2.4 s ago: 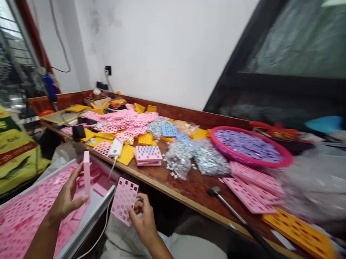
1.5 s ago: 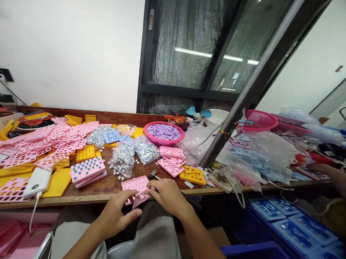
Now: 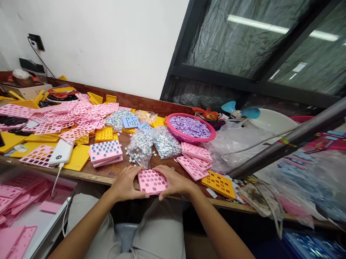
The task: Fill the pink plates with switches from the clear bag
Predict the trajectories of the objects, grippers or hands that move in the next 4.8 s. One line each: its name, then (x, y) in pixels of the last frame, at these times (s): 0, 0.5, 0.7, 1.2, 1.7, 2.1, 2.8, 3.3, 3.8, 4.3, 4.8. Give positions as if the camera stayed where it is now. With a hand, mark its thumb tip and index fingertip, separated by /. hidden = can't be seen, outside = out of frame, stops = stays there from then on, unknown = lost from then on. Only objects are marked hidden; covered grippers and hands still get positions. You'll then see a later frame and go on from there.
pink perforated plate: (152, 181) (150, 182) (149, 182) (159, 192) (165, 176) (165, 175) (163, 174) stops
small black-handled hammer: (185, 190) (185, 190) (185, 190) (191, 193) (212, 197) (207, 191) (206, 190) (205, 200) (211, 216) (215, 212) (223, 213)
left hand: (147, 197)/(145, 166) (147, 197)/(146, 168) (148, 198)/(146, 169) (150, 205)/(152, 176) (164, 188)/(165, 171) (167, 183)/(165, 171) (165, 182)/(165, 171) (165, 182)/(165, 170) (165, 181)/(165, 170) (159, 171)/(160, 165) (163, 172)/(157, 162)
right hand: (161, 201)/(152, 170) (153, 201)/(149, 171) (150, 200)/(149, 171) (188, 202)/(192, 189) (217, 207)/(213, 207) (208, 202)/(205, 201) (208, 202)/(206, 202) (213, 213)/(210, 212) (223, 234)/(220, 234) (218, 230)/(211, 225) (227, 235)/(219, 226)

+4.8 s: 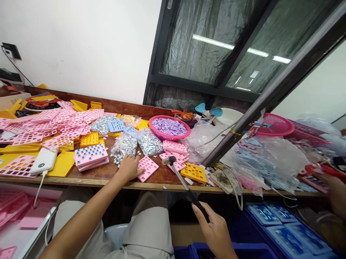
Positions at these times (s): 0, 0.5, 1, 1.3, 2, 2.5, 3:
small black-handled hammer: (186, 187) (169, 195) (173, 191) (178, 192) (189, 190) (170, 192) (193, 188)
left hand: (146, 167)/(140, 160) (154, 166)/(156, 162) (152, 160)/(153, 157) (151, 161)/(150, 159) (149, 161)/(145, 158) (150, 161)/(146, 158) (152, 177)/(153, 159)
right hand: (194, 207)/(190, 203) (181, 212)/(180, 211) (182, 209)/(180, 206) (187, 210)/(185, 206) (193, 208)/(191, 205) (181, 208)/(180, 208) (204, 205)/(205, 203)

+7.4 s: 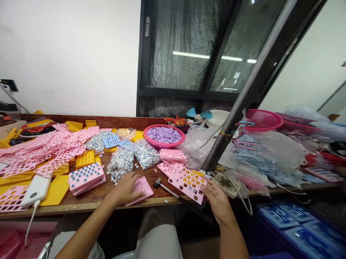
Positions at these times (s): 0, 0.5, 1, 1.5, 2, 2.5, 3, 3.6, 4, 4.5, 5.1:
small black-handled hammer: (177, 196) (177, 196) (177, 196) (177, 196) hidden hidden hidden hidden hidden (182, 195) (175, 184)
pink perforated plate: (188, 183) (189, 191) (182, 197) (158, 179) (141, 186) (140, 185) (139, 186) (136, 186) (137, 187) (143, 187) (144, 186)
left hand: (145, 195)/(143, 179) (144, 201)/(146, 179) (144, 202)/(144, 179) (142, 194)/(138, 169) (136, 201)/(134, 174) (134, 199)/(133, 174) (134, 201)/(132, 174) (136, 196)/(134, 178) (135, 197)/(134, 179) (143, 189)/(143, 179) (144, 188)/(142, 177)
right hand: (201, 185)/(200, 177) (207, 198)/(200, 195) (192, 209)/(183, 208) (167, 170)/(168, 168) (149, 180)/(149, 174) (145, 195)/(140, 174) (143, 199)/(138, 177) (139, 198)/(136, 179) (141, 202)/(139, 177) (191, 205)/(191, 207) (183, 195)/(183, 197)

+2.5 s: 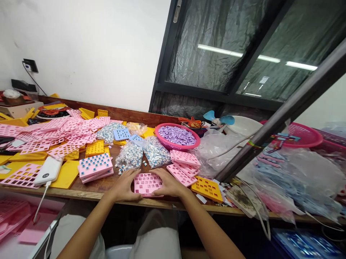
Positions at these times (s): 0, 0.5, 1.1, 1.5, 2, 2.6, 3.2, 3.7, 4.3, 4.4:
small black-handled hammer: hidden hidden hidden hidden (193, 202) (186, 189) (191, 215) (178, 207) (182, 214) (170, 219)
left hand: (141, 197)/(142, 171) (142, 199)/(141, 171) (144, 194)/(143, 176) (143, 196)/(142, 177) (152, 189)/(151, 177) (152, 188)/(151, 175) (151, 186)/(149, 174) (147, 180)/(147, 172) (157, 174)/(156, 170) (159, 178)/(161, 174)
right hand: (154, 196)/(149, 172) (151, 199)/(146, 175) (146, 197)/(144, 176) (149, 202)/(148, 175) (203, 216)/(201, 218) (195, 203)/(194, 205) (205, 229)/(203, 232) (190, 225)/(188, 228) (191, 232)/(186, 229) (183, 236)/(181, 234)

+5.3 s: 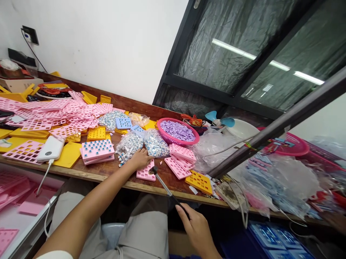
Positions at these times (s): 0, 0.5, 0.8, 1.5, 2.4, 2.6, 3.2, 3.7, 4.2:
small black-handled hammer: (170, 194) (171, 201) (177, 193) (167, 189) (183, 188) (184, 188) stops
pink perforated plate: (146, 170) (148, 171) (149, 172) (150, 172) (154, 183) (156, 177) (149, 174) stops
left hand: (152, 161)/(154, 158) (152, 162)/(152, 159) (150, 161)/(148, 159) (149, 162)/(146, 159) (152, 193)/(170, 175) (158, 197)/(168, 178) (141, 180)/(147, 179) (125, 168)/(127, 166) (123, 164)/(125, 163)
right hand: (178, 209)/(175, 208) (176, 213)/(173, 211) (178, 205)/(174, 201) (172, 198)/(171, 199) (195, 198)/(197, 194) (195, 197)/(196, 193) (155, 183)/(155, 171) (131, 171)/(128, 168) (142, 159)/(139, 158)

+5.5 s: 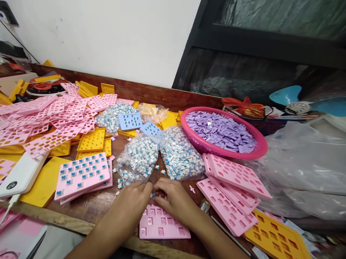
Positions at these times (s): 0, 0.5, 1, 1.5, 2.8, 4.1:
left hand: (139, 202)/(151, 200) (144, 197)/(146, 197) (117, 192)/(122, 192) (118, 198)/(123, 197) (139, 203)/(150, 198) (143, 204)/(157, 195)
right hand: (153, 197)/(153, 197) (151, 198)/(152, 197) (155, 199)/(153, 196) (162, 200)/(159, 197) (149, 201)/(149, 192) (166, 176)/(161, 178)

